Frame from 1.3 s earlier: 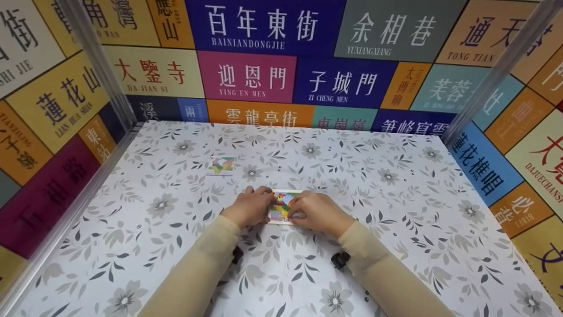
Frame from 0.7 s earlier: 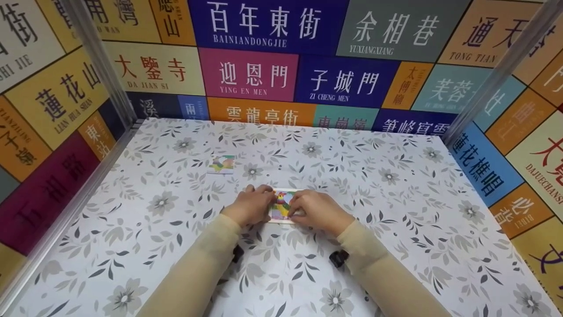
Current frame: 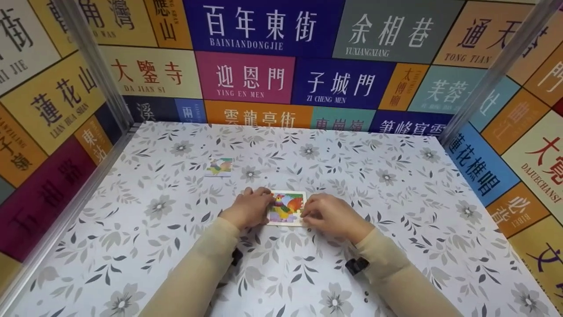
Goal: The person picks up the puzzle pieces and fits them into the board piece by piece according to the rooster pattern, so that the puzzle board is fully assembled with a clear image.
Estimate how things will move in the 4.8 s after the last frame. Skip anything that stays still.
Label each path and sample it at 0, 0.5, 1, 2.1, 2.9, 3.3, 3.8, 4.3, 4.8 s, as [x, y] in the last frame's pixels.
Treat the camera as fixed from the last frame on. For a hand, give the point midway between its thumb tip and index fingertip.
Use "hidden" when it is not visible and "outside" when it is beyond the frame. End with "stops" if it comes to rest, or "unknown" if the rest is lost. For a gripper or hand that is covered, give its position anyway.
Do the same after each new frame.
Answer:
small purple and green puzzle piece: hidden hidden hidden [358, 226] [357, 232] [357, 229] [348, 229] [342, 226] [332, 220]
right hand: [308, 216] [328, 218] [341, 219] [359, 223] [363, 228] [361, 228] [355, 226] [346, 224] [338, 221]

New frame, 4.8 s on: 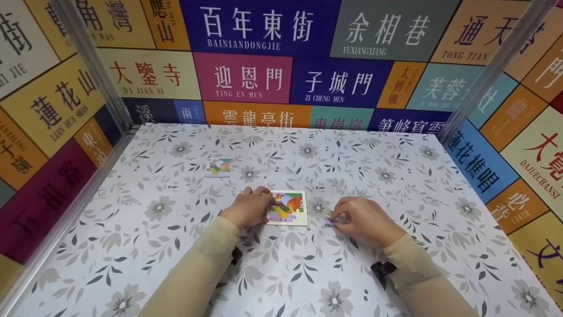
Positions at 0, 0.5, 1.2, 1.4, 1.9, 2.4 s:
small purple and green puzzle piece: [332, 218] [317, 217] [304, 216] [303, 216] [298, 216] [297, 217]
right hand: [337, 219] [324, 218] [310, 217] [308, 217] stops

